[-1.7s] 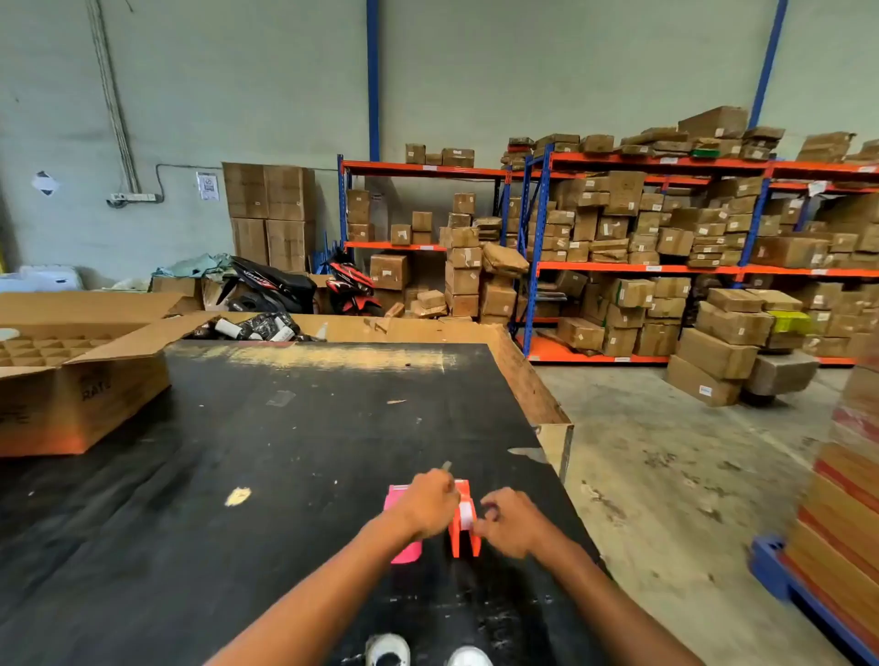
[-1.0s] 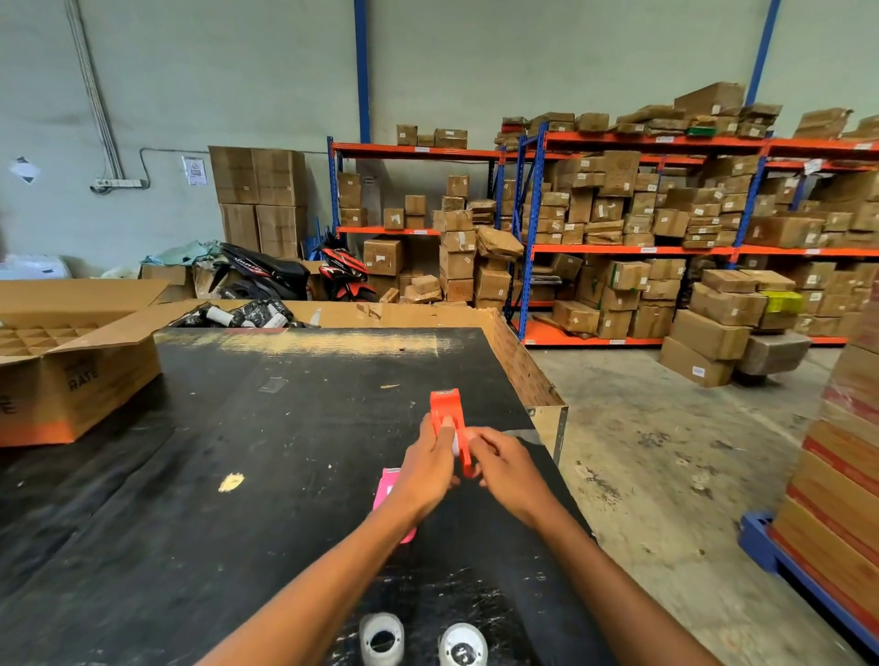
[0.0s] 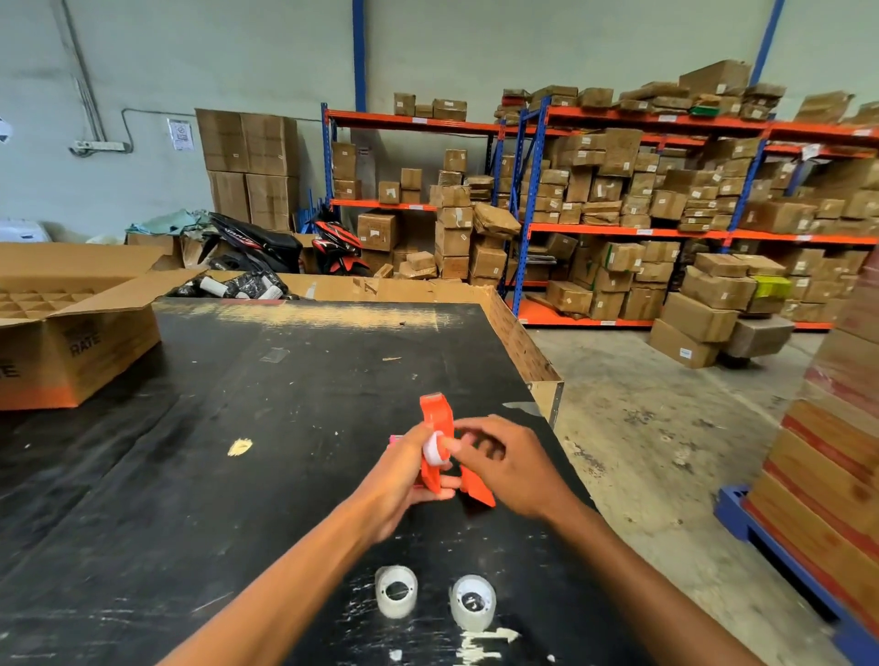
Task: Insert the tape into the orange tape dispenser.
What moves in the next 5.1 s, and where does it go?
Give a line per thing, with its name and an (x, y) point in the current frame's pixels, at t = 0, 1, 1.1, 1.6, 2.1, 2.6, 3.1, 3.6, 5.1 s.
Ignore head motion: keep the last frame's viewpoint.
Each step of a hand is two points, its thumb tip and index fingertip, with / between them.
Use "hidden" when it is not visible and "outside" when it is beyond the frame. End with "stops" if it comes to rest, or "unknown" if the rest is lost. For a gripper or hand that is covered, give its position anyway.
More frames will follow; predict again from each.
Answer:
orange tape dispenser body: (435, 439) (441, 479) (417, 483) (375, 492) (389, 467) (376, 462) (389, 466) (386, 457) (400, 467)
orange dispenser side cover: (477, 485) (477, 485) (477, 485) (477, 485) (477, 485) (452, 466) (421, 465) (422, 456) (426, 472)
white used tape roll: (434, 449) (553, 567) (565, 579) stops
clear tape roll: (472, 601) (477, 603) (467, 588) (406, 495) (403, 479) (388, 475) (401, 475) (404, 472) (408, 480)
left hand: (437, 425)/(464, 447) (439, 467)/(448, 485) (417, 471)/(429, 495) (381, 485)/(400, 499) (388, 465)/(409, 479) (376, 462)/(394, 475) (388, 462)/(414, 474) (390, 451)/(414, 458) (402, 453)/(413, 423)
right hand: (448, 440)/(445, 428) (463, 616)/(461, 552) (449, 599)/(448, 539) (409, 495)/(413, 460) (412, 464)/(414, 469) (444, 468)/(440, 459) (415, 465)/(415, 441) (419, 458)/(418, 442) (415, 409)/(413, 407)

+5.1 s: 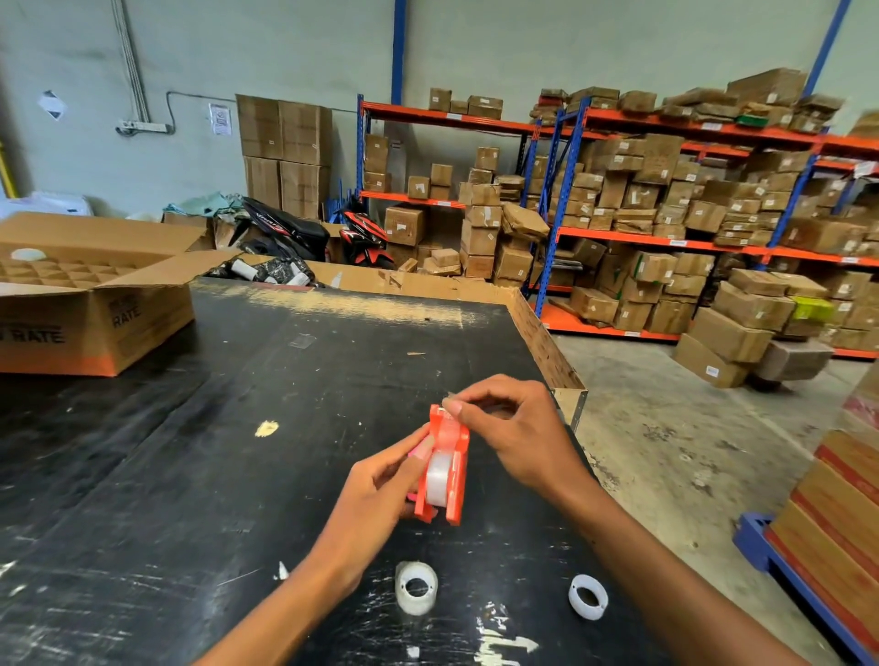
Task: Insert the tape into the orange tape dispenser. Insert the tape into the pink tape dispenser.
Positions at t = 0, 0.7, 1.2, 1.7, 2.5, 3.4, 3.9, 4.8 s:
orange tape dispenser body: (441, 464) (468, 492) (507, 475) (501, 461) (483, 458) stops
orange dispenser side cover: (459, 471) (481, 498) (513, 484) (509, 473) hidden hidden hidden (499, 478)
white used tape roll: (427, 458) (427, 458) (427, 458) (427, 458) (427, 458) (445, 461) (449, 470) (496, 568)
clear tape roll: (439, 478) (462, 509) (495, 482) (495, 468) hidden hidden (494, 467) (494, 467)
small clear plastic spindle: hidden hidden hidden hidden hidden (444, 461) (442, 471) (428, 496)
left hand: (436, 449)/(446, 420) (470, 504)/(463, 450) (492, 456)/(494, 481) (484, 470)/(502, 484) (430, 503)/(427, 460) (435, 451)/(447, 459) (438, 462)/(451, 482) (419, 485)/(428, 491)
right hand: (450, 406)/(447, 404) (463, 432)/(468, 432) (512, 470)/(495, 476) (506, 465)/(494, 484) (432, 470)/(426, 465) (439, 477)/(431, 457) (450, 487)/(435, 460) (508, 558)/(489, 541)

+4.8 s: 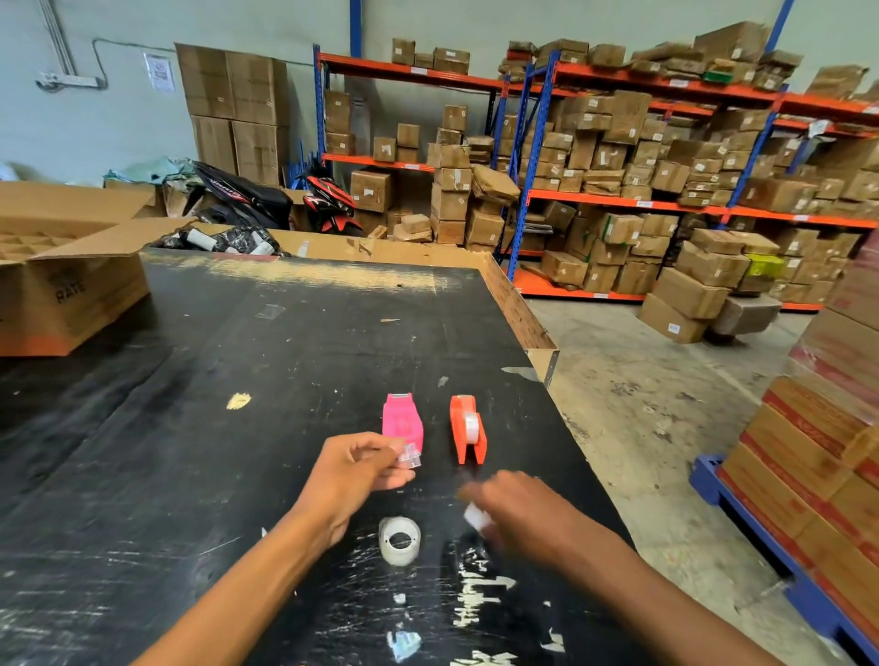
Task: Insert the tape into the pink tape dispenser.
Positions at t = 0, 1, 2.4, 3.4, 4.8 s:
white used tape roll: (477, 518) hidden (485, 548) stops
clear tape roll: (400, 540) (372, 473) (400, 427) stops
small clear plastic spindle: (408, 456) (358, 473) hidden hidden hidden
left hand: (399, 446)/(408, 451) (353, 471)/(362, 460) (393, 413)/(397, 419) (386, 418)/(395, 412) (400, 420)/(390, 413)
right hand: (487, 507)/(469, 494) (368, 493)/(378, 425) (389, 434)/(387, 421) (396, 420)/(396, 420) (407, 401)/(405, 405)

